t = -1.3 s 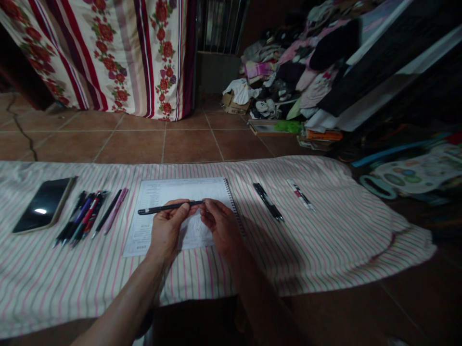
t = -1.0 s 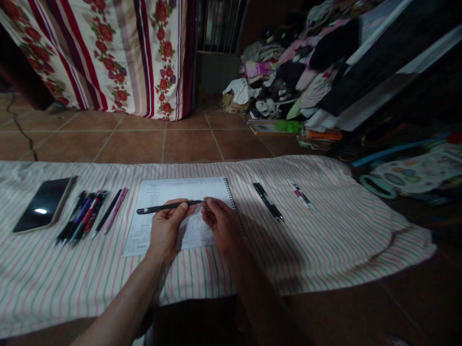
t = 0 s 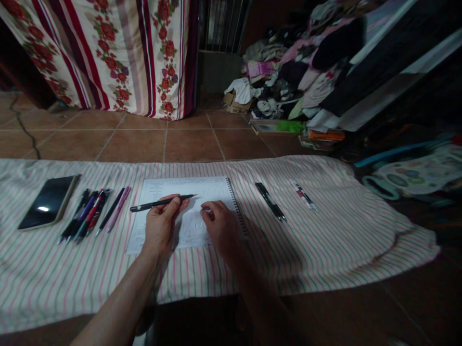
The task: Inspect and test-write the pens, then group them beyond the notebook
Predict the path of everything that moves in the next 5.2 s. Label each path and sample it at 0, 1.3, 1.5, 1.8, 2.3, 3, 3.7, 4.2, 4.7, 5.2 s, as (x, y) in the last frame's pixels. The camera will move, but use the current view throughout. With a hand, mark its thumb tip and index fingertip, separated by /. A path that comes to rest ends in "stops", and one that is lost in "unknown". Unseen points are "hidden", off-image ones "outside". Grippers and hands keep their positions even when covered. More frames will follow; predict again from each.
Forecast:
black pen barrel: (162, 203) (165, 203) (166, 203) (168, 203) (175, 204) (167, 203) (150, 202) (154, 201) (159, 202) (171, 205)
left hand: (181, 199)/(177, 197) (185, 199)/(180, 197) (185, 200)/(181, 198) (188, 201)/(184, 199) (195, 203)/(191, 201) (185, 202)/(183, 200) (168, 199)/(166, 198) (171, 199)/(171, 198) (175, 200)/(175, 199) (187, 204)/(186, 204)
right hand: (204, 211)/(200, 208) (204, 217)/(200, 210) (203, 213)/(201, 207) (208, 206)/(206, 197) (210, 205)/(204, 202) (216, 204)/(210, 202) (233, 205)/(227, 201) (225, 208)/(222, 207) (223, 211)/(220, 208) (210, 205)/(207, 197)

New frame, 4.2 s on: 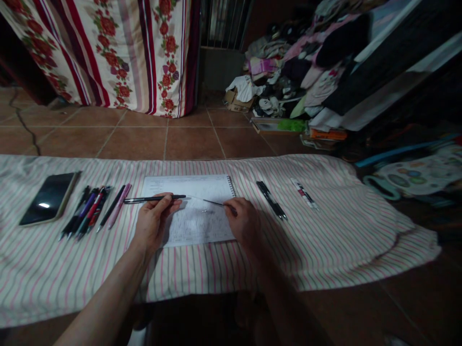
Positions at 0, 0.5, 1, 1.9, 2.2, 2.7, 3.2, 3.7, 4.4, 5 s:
black pen barrel: (155, 199) (160, 199) (172, 203) (188, 198) (184, 205) (169, 213) (164, 209) (173, 209) stops
left hand: (172, 197)/(172, 196) (176, 198)/(176, 197) (188, 202)/(187, 201) (205, 221)/(206, 226) (198, 220)/(204, 209) (177, 216)/(181, 205) (168, 214)/(179, 206) (178, 219)/(188, 214) (169, 220)/(185, 215) (171, 219)/(187, 213)
right hand: (226, 207)/(223, 205) (224, 209)/(221, 206) (211, 203)/(208, 195) (216, 194)/(212, 195) (211, 198)/(208, 200) (208, 198)/(202, 197) (209, 198)/(204, 197) (207, 198)/(201, 198) (215, 197)/(211, 195) (222, 197)/(217, 195)

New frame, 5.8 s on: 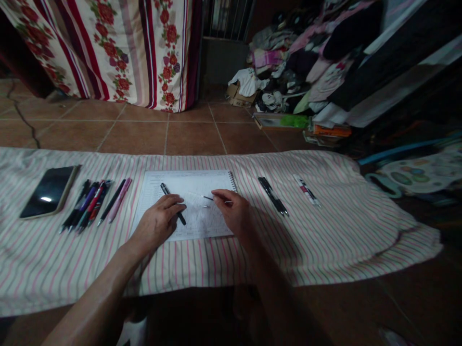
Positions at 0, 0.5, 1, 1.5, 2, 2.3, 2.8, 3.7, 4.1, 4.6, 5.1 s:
thin pen ink refill: (209, 198) (209, 198) (209, 198) (209, 198) (210, 199) (210, 199) (210, 199) (218, 185) (218, 185) (225, 181) (230, 187)
left hand: (171, 215)/(186, 208) (174, 214)/(187, 207) (178, 211)/(187, 207) (180, 211)/(188, 207) (179, 213)/(193, 206) (186, 214)/(200, 205) (180, 209)/(191, 202) (175, 209)/(188, 205) (178, 207)/(188, 205) (181, 205)/(189, 200) (180, 205)/(190, 194)
right hand: (217, 198)/(211, 194) (222, 198)/(217, 196) (212, 201)/(207, 200) (212, 201)/(207, 199) (228, 195)/(222, 192) (228, 195)/(223, 192) (217, 202)/(215, 199) (224, 192)/(221, 188) (223, 188)/(220, 189) (232, 186)/(228, 179) (245, 182)/(240, 180)

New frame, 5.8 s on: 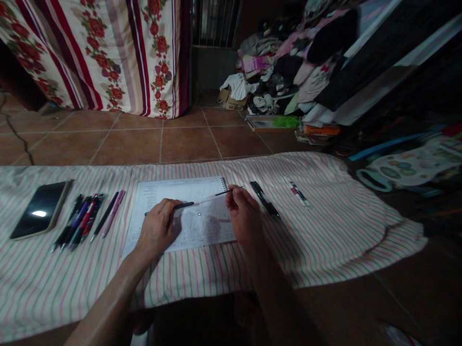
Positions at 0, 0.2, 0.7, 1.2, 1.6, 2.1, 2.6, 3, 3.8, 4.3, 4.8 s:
thin pen ink refill: (219, 194) (218, 195) (220, 194) (219, 194) (219, 196) (220, 195) (221, 195) (220, 195) (210, 198) (199, 200) hidden
right hand: (234, 189)/(231, 189) (233, 189)/(230, 189) (235, 189)/(231, 189) (235, 189)/(230, 189) (235, 190)/(229, 190) (239, 190)/(232, 191) (238, 190)/(232, 191) (238, 190)/(232, 191) (226, 192)/(219, 191) (208, 197)/(201, 195) (194, 204)/(186, 201)

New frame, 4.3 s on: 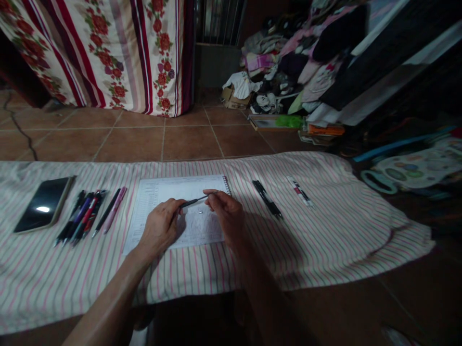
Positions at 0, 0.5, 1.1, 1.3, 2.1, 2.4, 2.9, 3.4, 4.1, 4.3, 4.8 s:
small silver pen tip cone: (200, 211) (200, 211) (200, 211) (200, 211) (201, 208) (206, 196) (208, 198) (207, 198) (206, 199) stops
left hand: (175, 213)/(187, 207) (174, 213)/(186, 207) (171, 210)/(183, 202) (169, 207)/(180, 199) (176, 205)/(180, 201) (180, 206)/(183, 202) (186, 208)/(188, 204) stops
right hand: (210, 195)/(203, 193) (196, 202)/(188, 199) (204, 199)/(199, 193) (209, 201)/(204, 198) (202, 207)/(199, 207) (210, 196)/(204, 194) (213, 193)/(212, 194) (211, 195)/(210, 194) (208, 197)/(206, 194) stops

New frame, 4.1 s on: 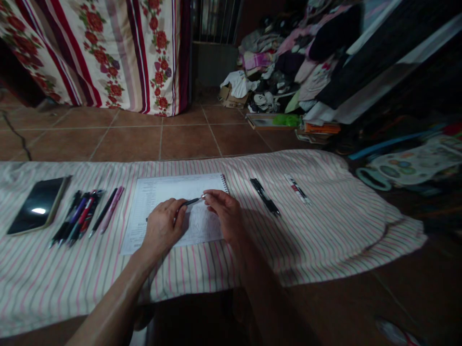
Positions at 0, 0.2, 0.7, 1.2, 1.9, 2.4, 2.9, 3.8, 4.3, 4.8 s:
right hand: (206, 196)/(204, 193) (205, 195)/(203, 193) (203, 196)/(201, 194) (202, 198)/(200, 195) (201, 198)/(200, 196) (203, 200)/(202, 197) (204, 199)/(202, 196) (205, 197)/(207, 202) (204, 199)/(201, 193) (202, 197)/(199, 193)

